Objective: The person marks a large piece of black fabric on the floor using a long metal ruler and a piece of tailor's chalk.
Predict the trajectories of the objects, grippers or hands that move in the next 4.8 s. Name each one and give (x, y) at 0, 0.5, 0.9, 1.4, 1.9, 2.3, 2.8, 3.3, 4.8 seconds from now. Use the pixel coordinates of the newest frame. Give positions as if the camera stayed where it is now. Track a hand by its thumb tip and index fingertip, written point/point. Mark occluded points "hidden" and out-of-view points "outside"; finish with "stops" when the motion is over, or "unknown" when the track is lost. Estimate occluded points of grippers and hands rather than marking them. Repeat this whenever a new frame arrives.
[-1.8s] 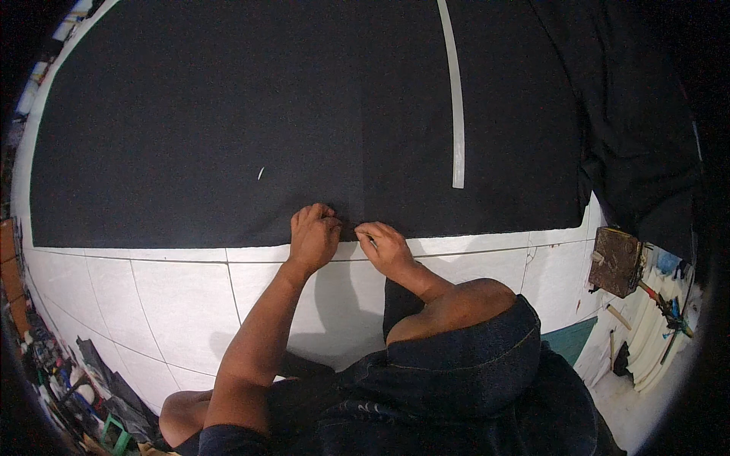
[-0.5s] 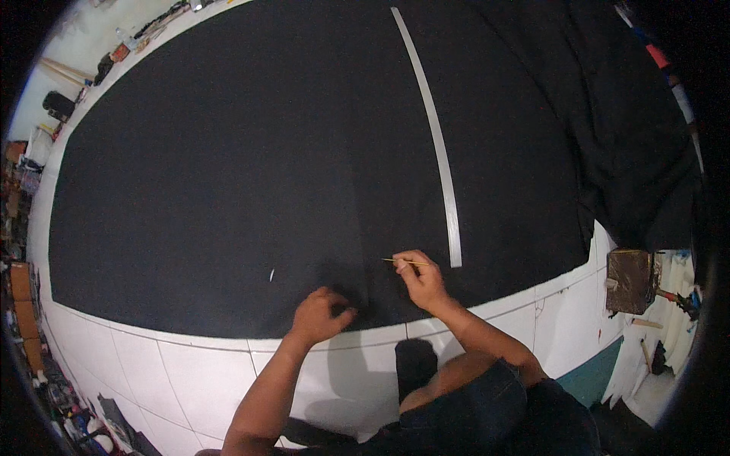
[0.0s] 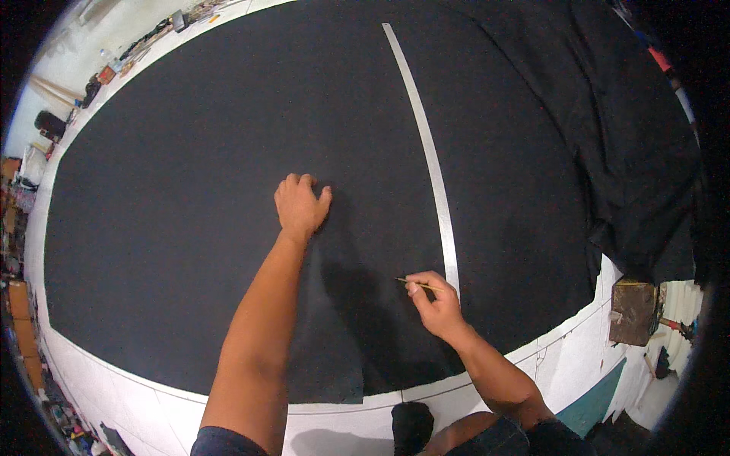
thin gold marking tool: (417, 284) (421, 233) (375, 153) (339, 131) (350, 121) (343, 130) (329, 134) (327, 135) (351, 107)
large black fabric sheet: (200, 211) (200, 211) (200, 211) (200, 211) (199, 202) (199, 189) (195, 194) (194, 199) (191, 152)
left hand: (324, 191)/(311, 184) (332, 185)/(317, 183) (325, 203)/(317, 199) (332, 205)/(315, 188) (328, 158)/(315, 153) (317, 155)/(312, 158) (307, 158)/(305, 160) (308, 155)/(306, 157) (302, 50)/(293, 49)
right hand: (413, 286)/(409, 279) (411, 233)/(409, 228) (370, 150)/(367, 152) (341, 125)/(335, 128) (351, 118)/(345, 120) (338, 126)/(335, 128) (324, 133)/(323, 131) (324, 133)/(323, 131) (345, 113)/(347, 104)

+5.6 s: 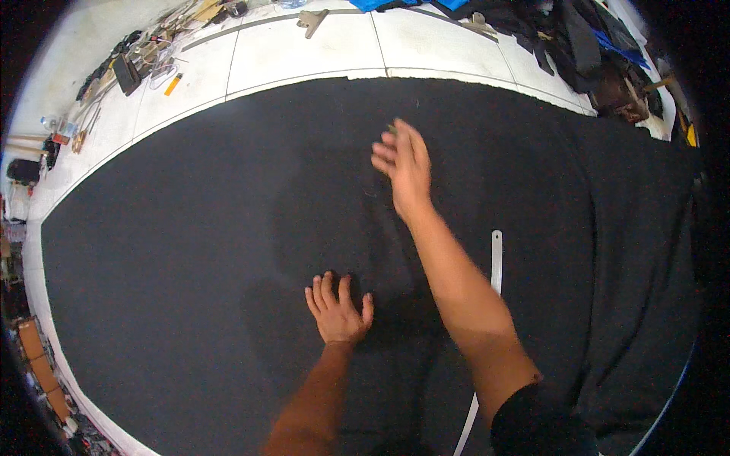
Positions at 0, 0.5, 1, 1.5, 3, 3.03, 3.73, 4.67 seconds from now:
thin gold marking tool: (394, 130) (365, 74) (379, 82) (378, 85) (357, 89) (357, 88) (354, 89) (421, 399)
right hand: (403, 135)/(394, 129) (362, 70)/(358, 75) (375, 75)/(368, 79) (370, 77)/(365, 79) (352, 86)/(349, 90) (351, 86)/(349, 89) (349, 88)/(348, 90) (416, 392)/(421, 381)

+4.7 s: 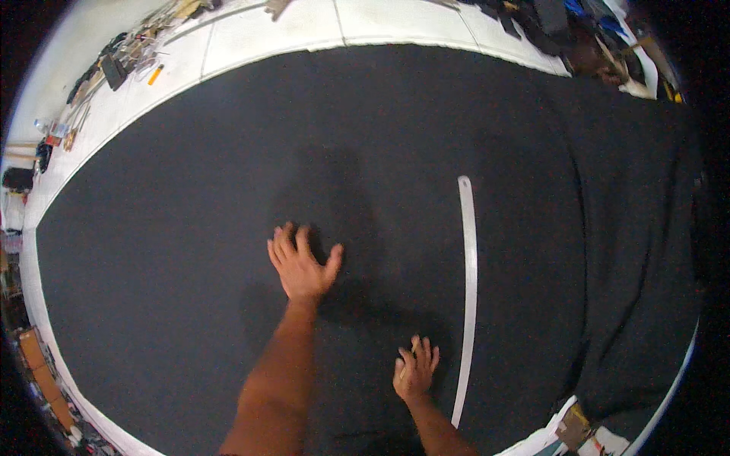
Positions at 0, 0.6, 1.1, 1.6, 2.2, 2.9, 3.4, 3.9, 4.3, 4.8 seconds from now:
thin gold marking tool: (403, 369) (427, 330) outside outside outside outside outside outside outside outside
large black fabric sheet: (188, 279) (188, 279) (188, 279) (188, 279) (188, 279) (188, 279) (188, 279) (251, 444) (247, 437) (231, 425)
left hand: (336, 247)/(303, 226) (321, 435)/(312, 425) outside outside outside outside/(368, 455) outside outside outside/(363, 455) outside
right hand: (396, 362)/(401, 350) (411, 350)/(416, 335) outside outside outside outside outside outside outside outside

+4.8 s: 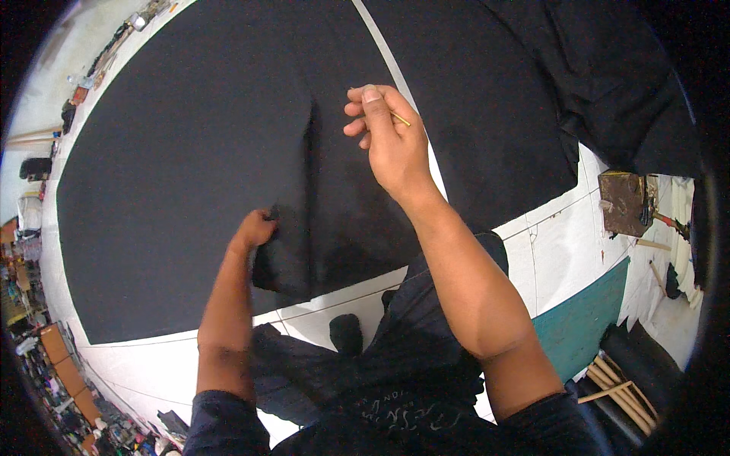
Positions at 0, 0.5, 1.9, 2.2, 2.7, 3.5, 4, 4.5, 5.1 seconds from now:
long metal ruler: (401, 85) (401, 85) (390, 65) (390, 73) (386, 84) (314, 166) (320, 182) (319, 177) (316, 155)
thin gold marking tool: (388, 111) (409, 110) (446, 183) (445, 182) (431, 218) (404, 279) (380, 307) (374, 302) (381, 301)
large black fabric sheet: (188, 171) (149, 180) (139, 174) stops
left hand: (271, 225)/(269, 225) (183, 260)/(183, 254) (205, 178)/(197, 160) (249, 169)/(243, 149) (289, 142)/(284, 114) (298, 149)/(291, 111) (298, 149)/(289, 110) (298, 151)/(287, 107) (305, 151)/(292, 109)
right hand: (365, 87)/(346, 99) (426, 83)/(396, 94) (427, 193)/(443, 189) (432, 193)/(446, 189) (419, 202)/(433, 192) (404, 290)/(411, 281) (384, 311)/(387, 305) (376, 303)/(366, 294) (381, 309)/(374, 298)

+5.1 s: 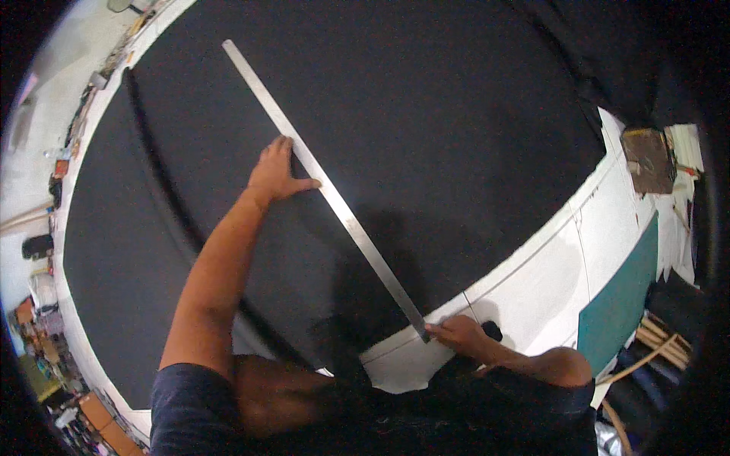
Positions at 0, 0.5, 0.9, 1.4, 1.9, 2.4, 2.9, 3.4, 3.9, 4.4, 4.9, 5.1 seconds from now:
long metal ruler: (327, 188) (318, 178) (320, 177) (318, 191) (330, 204) (330, 198) (339, 196) (334, 197) (336, 191) (334, 193) (317, 169) (311, 162)
thin gold marking tool: (433, 331) (430, 331) (431, 331) (429, 334) (427, 338) (433, 309) (421, 308) (422, 315) (382, 258) (376, 251) (368, 243) (325, 178)
right hand: (435, 338)/(426, 330) (438, 336)/(423, 328) (437, 338)/(422, 325) (433, 343)/(422, 328) (433, 339)/(420, 328) (438, 324)/(434, 316) (432, 315)/(425, 307) (432, 325)/(423, 317) (389, 269)/(384, 261) (391, 262)/(378, 254) (381, 254)/(374, 250) (334, 182)/(330, 181)

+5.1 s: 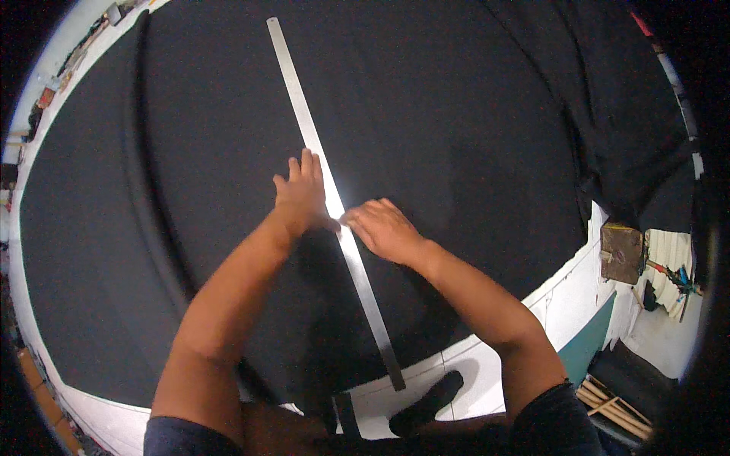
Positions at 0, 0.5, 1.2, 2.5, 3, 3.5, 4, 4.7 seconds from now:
long metal ruler: (330, 194) (322, 167) (319, 165) (333, 210) (334, 228) (333, 234) (334, 244) (333, 228)
thin gold marking tool: (344, 219) (307, 94) (312, 129) (353, 254) (349, 245) (396, 363) (398, 343) (388, 341)
left hand: (334, 229)/(312, 156) (339, 236)/(315, 163) (337, 238)/(315, 166) (327, 231)/(307, 154) (320, 225)/(306, 149) stops
right hand: (353, 226)/(348, 222) (308, 94)/(307, 95) (316, 126)/(314, 125) (359, 266)/(355, 260) (361, 263)/(354, 257) (406, 370)/(399, 366) (402, 348)/(399, 340) (397, 353)/(389, 346)

